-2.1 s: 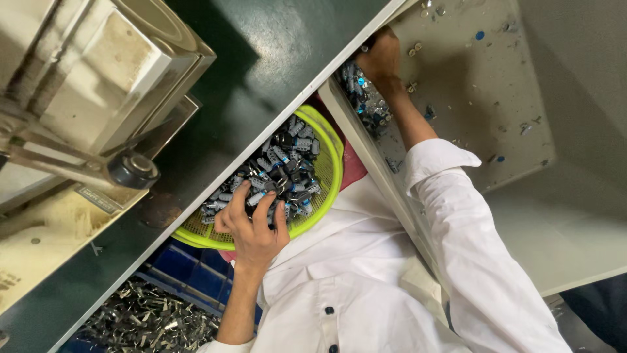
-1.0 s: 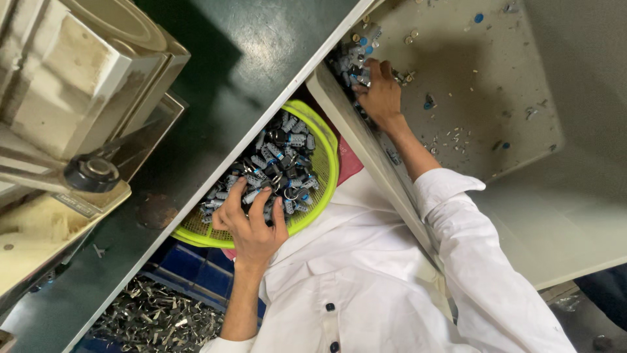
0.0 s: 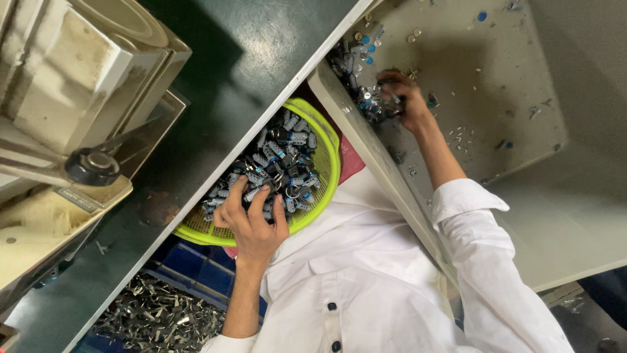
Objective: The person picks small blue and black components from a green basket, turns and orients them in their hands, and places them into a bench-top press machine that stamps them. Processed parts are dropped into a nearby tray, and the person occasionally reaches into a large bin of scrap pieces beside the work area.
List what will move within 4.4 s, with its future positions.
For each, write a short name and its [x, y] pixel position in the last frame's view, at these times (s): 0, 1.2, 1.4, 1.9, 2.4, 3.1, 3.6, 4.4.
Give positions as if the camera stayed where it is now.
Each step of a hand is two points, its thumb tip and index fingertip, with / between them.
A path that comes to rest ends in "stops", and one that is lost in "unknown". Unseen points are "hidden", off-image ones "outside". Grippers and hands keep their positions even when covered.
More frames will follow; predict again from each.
handful of blue and black components: [390, 101] [416, 143] [244, 220] hidden hidden hidden hidden hidden
left hand: [278, 196]/[264, 188] [287, 206]/[252, 200] [289, 219]/[229, 238] [281, 202]/[257, 187] [283, 206]/[249, 194] [283, 216]/[251, 190] [283, 217]/[253, 190] [276, 203]/[241, 189]
right hand: [383, 83]/[374, 71] [388, 150]/[392, 135] [277, 247]/[264, 202] [392, 105]/[407, 94] [352, 83]/[359, 72] [352, 48]/[346, 47] [330, 67]/[330, 71] [372, 163]/[375, 156]

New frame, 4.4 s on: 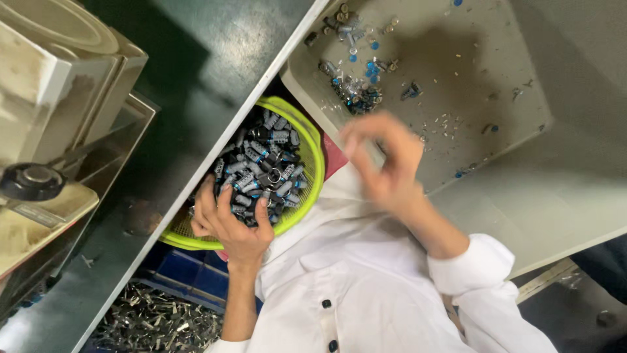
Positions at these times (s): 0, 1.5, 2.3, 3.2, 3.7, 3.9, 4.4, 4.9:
green plastic basket: [243, 175] [240, 186] [237, 190] [189, 250] stops
small blue-capped grey component: hidden hidden hidden [238, 296] [201, 264] [197, 266] [217, 233] [195, 242]
left hand: [263, 195]/[226, 184] [224, 253]/[186, 264] [197, 276]/[206, 265] [254, 284]/[236, 277] [199, 310]/[172, 290] [190, 282]/[189, 274] [176, 331]/[174, 330] [171, 280]/[164, 273]
right hand: [352, 147]/[353, 139] [290, 207]/[291, 202] [316, 220]/[313, 209] [231, 291]/[213, 309] [218, 252]/[213, 242] [202, 267]/[195, 255] [220, 245]/[215, 222] [188, 243]/[200, 232]

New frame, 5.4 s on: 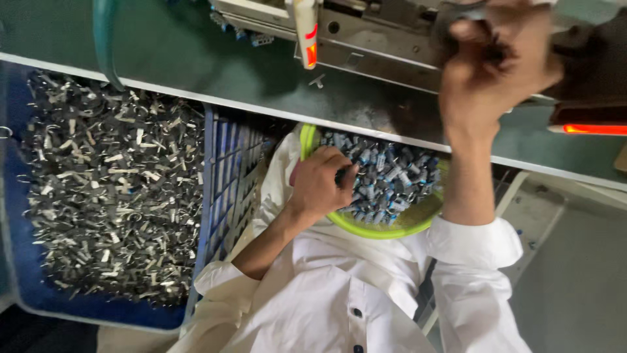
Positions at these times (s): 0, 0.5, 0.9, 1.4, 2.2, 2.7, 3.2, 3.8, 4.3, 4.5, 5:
small blue-capped grey component: hidden hidden [383, 186] [384, 192] [420, 168] [402, 181] [460, 209] hidden hidden hidden hidden
small blue-capped grey component: hidden hidden hidden hidden hidden hidden hidden hidden [380, 213] [384, 205] [397, 185]
left hand: [354, 168]/[349, 166] [349, 187]/[349, 183] [366, 188]/[371, 182] [344, 224]/[347, 220] [321, 193]/[308, 204] [373, 206]/[361, 198] [345, 186]/[336, 182] [334, 193]/[328, 182] [369, 213]/[365, 188] [373, 204]/[370, 191] [359, 208]/[352, 202]
right hand: [478, 21]/[485, 16] [448, 150]/[448, 134] [386, 185]/[392, 179] [380, 194]/[391, 184] [426, 164]/[424, 154] [391, 196]/[406, 168] [450, 208]/[480, 210] outside [370, 211]/[376, 200] [377, 209]/[385, 202] [392, 189]/[414, 185]

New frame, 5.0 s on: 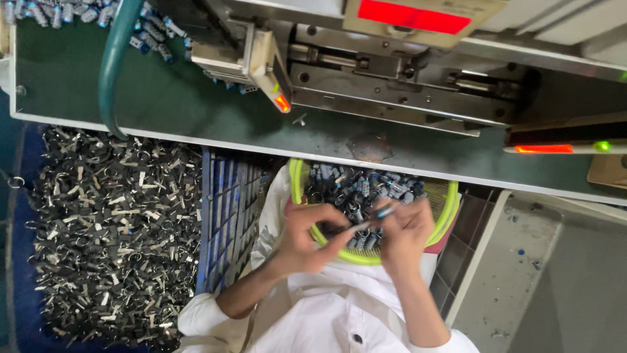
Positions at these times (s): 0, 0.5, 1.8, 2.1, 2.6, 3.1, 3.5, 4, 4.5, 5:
small blue-capped grey component: [385, 211] [443, 120] hidden hidden hidden hidden hidden hidden hidden hidden
small blue-capped grey component: hidden hidden [376, 218] [390, 218] [391, 205] [365, 230] [446, 213] hidden hidden hidden
black and silver metal clip: hidden hidden [360, 221] [366, 217] [332, 206] hidden hidden hidden hidden hidden
left hand: [346, 235]/[339, 229] [330, 242]/[333, 230] [351, 231]/[354, 209] [374, 225]/[368, 216] [322, 212]/[320, 203] [352, 227]/[359, 213] [363, 235]/[365, 211] [346, 231]/[349, 227] [362, 222]/[360, 209] [361, 221]/[361, 210]
right hand: [381, 215]/[400, 209] [441, 118]/[455, 120] [387, 221]/[391, 217] [386, 220]/[414, 213] [381, 207]/[402, 195] [366, 228]/[380, 221] [442, 223]/[451, 212] [498, 209]/[523, 197] [381, 225]/[385, 218] [379, 220]/[399, 216]

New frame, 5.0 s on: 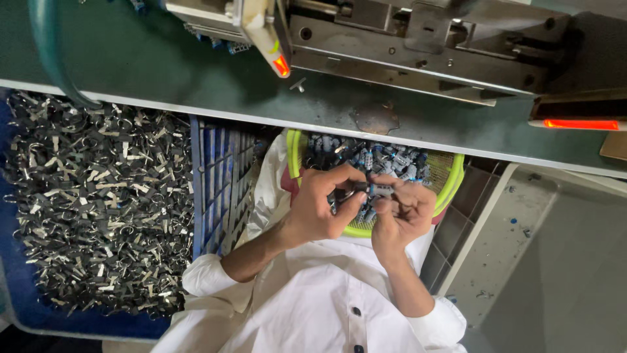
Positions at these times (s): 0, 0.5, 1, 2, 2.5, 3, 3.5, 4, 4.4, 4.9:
small blue-capped grey component: [382, 190] [457, 134] hidden hidden hidden hidden hidden hidden hidden hidden
small blue-capped grey component: hidden hidden hidden [378, 204] [475, 52] hidden hidden hidden hidden hidden
small blue-capped grey component: hidden hidden hidden hidden hidden hidden [364, 193] [396, 171] [455, 17] hidden
black and silver metal clip: hidden hidden hidden hidden hidden hidden [337, 198] [74, 265] hidden hidden
left hand: [363, 197]/[364, 186] [322, 209]/[324, 195] [363, 184]/[348, 178] [351, 228]/[358, 228] [321, 195]/[323, 193] [298, 205]/[314, 208] [341, 202]/[341, 189] [158, 190]/[187, 188] [303, 226]/[316, 208] [313, 200]/[316, 194]
right hand: [381, 194]/[402, 190] [440, 118]/[468, 135] [467, 74]/[449, 55] [377, 203]/[394, 197] [474, 62]/[498, 58] [407, 154]/[405, 131] [362, 196]/[376, 190] [391, 164]/[410, 168] [478, 25]/[467, 16] [404, 177]/[403, 173]

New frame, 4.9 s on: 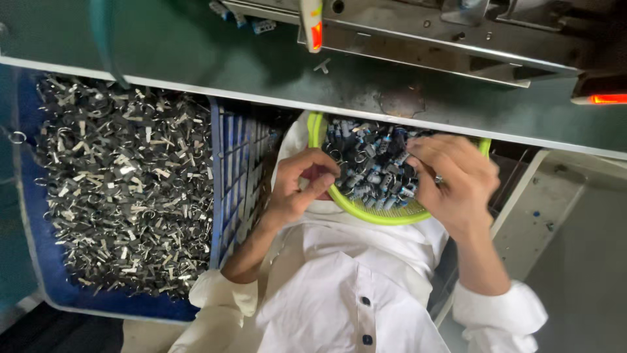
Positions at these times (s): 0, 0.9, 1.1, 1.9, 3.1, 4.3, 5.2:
small blue-capped grey component: hidden [395, 186] [389, 186] [506, 82] hidden hidden hidden
small blue-capped grey component: hidden hidden hidden hidden [380, 179] [428, 156] hidden
black and silver metal clip: hidden [366, 186] [370, 182] [354, 174] hidden hidden hidden
left hand: [333, 179]/[335, 174] [375, 185]/[379, 177] [365, 184]/[374, 182] [351, 181]/[356, 166] [368, 182]/[366, 159] [143, 157]/[175, 119] [317, 130]/[312, 125]
right hand: [424, 155]/[423, 151] [393, 189]/[400, 180] [390, 186]/[405, 183] [489, 83]/[525, 87] [380, 185]/[390, 175] [425, 163]/[450, 145] [491, 79]/[474, 68]

